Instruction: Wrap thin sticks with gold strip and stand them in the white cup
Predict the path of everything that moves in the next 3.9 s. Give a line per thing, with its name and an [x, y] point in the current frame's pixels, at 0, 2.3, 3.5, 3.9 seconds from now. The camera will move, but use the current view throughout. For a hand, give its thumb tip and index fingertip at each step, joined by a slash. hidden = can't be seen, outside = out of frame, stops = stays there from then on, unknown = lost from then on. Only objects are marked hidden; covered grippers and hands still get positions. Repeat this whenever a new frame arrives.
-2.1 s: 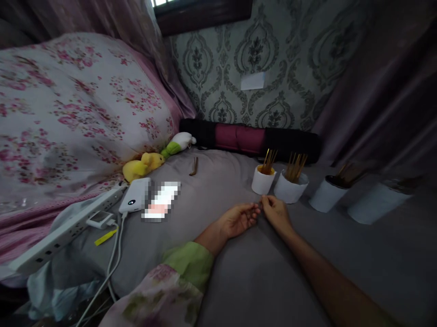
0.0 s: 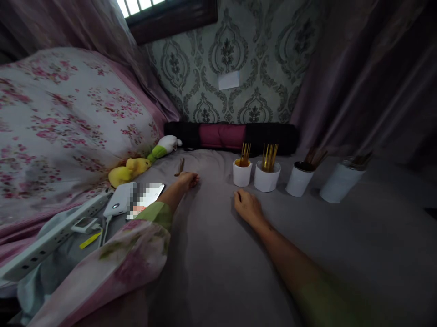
left hand: [197, 171]/[198, 173] [180, 172]/[178, 174] stops

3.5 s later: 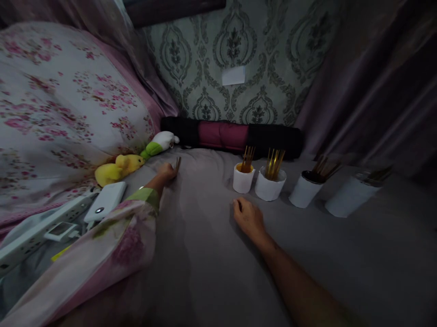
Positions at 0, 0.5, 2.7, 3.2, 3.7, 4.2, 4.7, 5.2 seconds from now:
thin gold stick: hidden hidden [184, 166] [190, 171] [201, 176] [211, 182] [215, 182] [221, 177]
left hand: [176, 173]/[174, 175] [176, 173]/[174, 175] [186, 171]/[189, 165] [195, 179]/[195, 173] [207, 186]/[209, 183] [219, 196]/[220, 193] [221, 205]/[225, 204] [220, 208]/[227, 204]

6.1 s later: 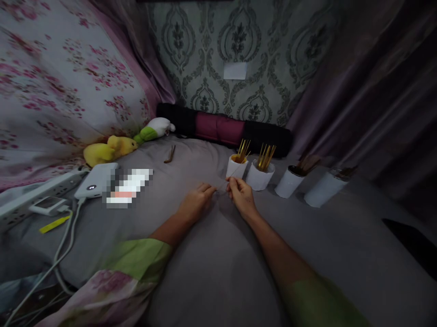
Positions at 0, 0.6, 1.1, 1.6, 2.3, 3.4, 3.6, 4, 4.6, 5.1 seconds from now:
thin gold stick: [231, 174] [232, 178] [233, 178] [233, 180] [237, 177] [238, 178] stops
left hand: [212, 196]/[219, 190] [214, 195]/[220, 193] [215, 195]/[220, 194] [219, 197]/[220, 194] [224, 203]/[226, 195] stops
right hand: [232, 179]/[225, 180] [231, 179]/[226, 182] [231, 180]/[226, 183] [232, 180]/[227, 182] [234, 180]/[228, 184] [244, 171]/[238, 175] [248, 166]/[243, 171] [256, 159]/[250, 164] [259, 158]/[253, 163] [260, 159]/[254, 164]

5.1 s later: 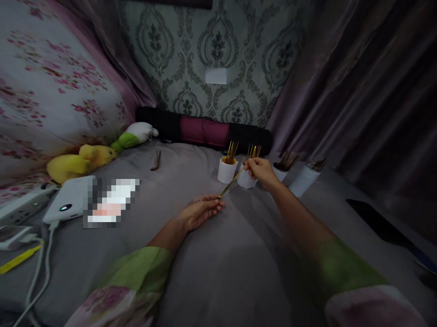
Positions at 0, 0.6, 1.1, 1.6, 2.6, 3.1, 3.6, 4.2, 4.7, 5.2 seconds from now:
thin gold stick: [233, 180] [241, 169] [251, 150] [248, 145] [237, 151] [236, 153] stops
left hand: [220, 203]/[221, 198] [214, 197]/[217, 195] stops
right hand: [249, 159]/[245, 164] [258, 145]/[256, 151] [271, 129]/[266, 135] [269, 123]/[262, 128] [247, 134]/[243, 138] [243, 139]/[239, 143] [242, 143]/[239, 146] [241, 145]/[237, 147] stops

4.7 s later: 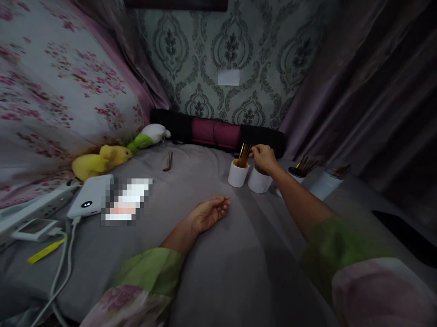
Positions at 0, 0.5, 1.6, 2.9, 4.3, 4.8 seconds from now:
left hand: [225, 200]/[228, 198] [225, 199]/[228, 198] [225, 200]/[228, 198] [224, 198]/[229, 197] [210, 181]/[211, 181] [205, 176]/[205, 177]
right hand: [253, 149]/[249, 152] [255, 149]/[251, 153] [259, 153]/[255, 157] [234, 188]/[231, 194] stops

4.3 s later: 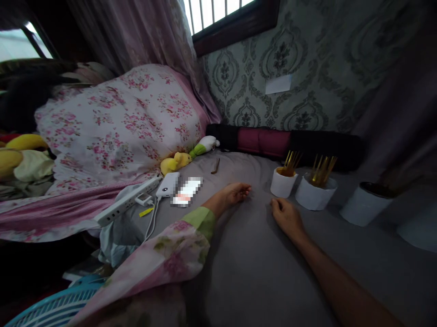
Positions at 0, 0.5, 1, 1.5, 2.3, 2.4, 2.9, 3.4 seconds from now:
left hand: [250, 187]/[251, 187] [246, 182]/[246, 183] [237, 174]/[236, 177] [223, 169]/[221, 170] [216, 171]/[215, 171] stops

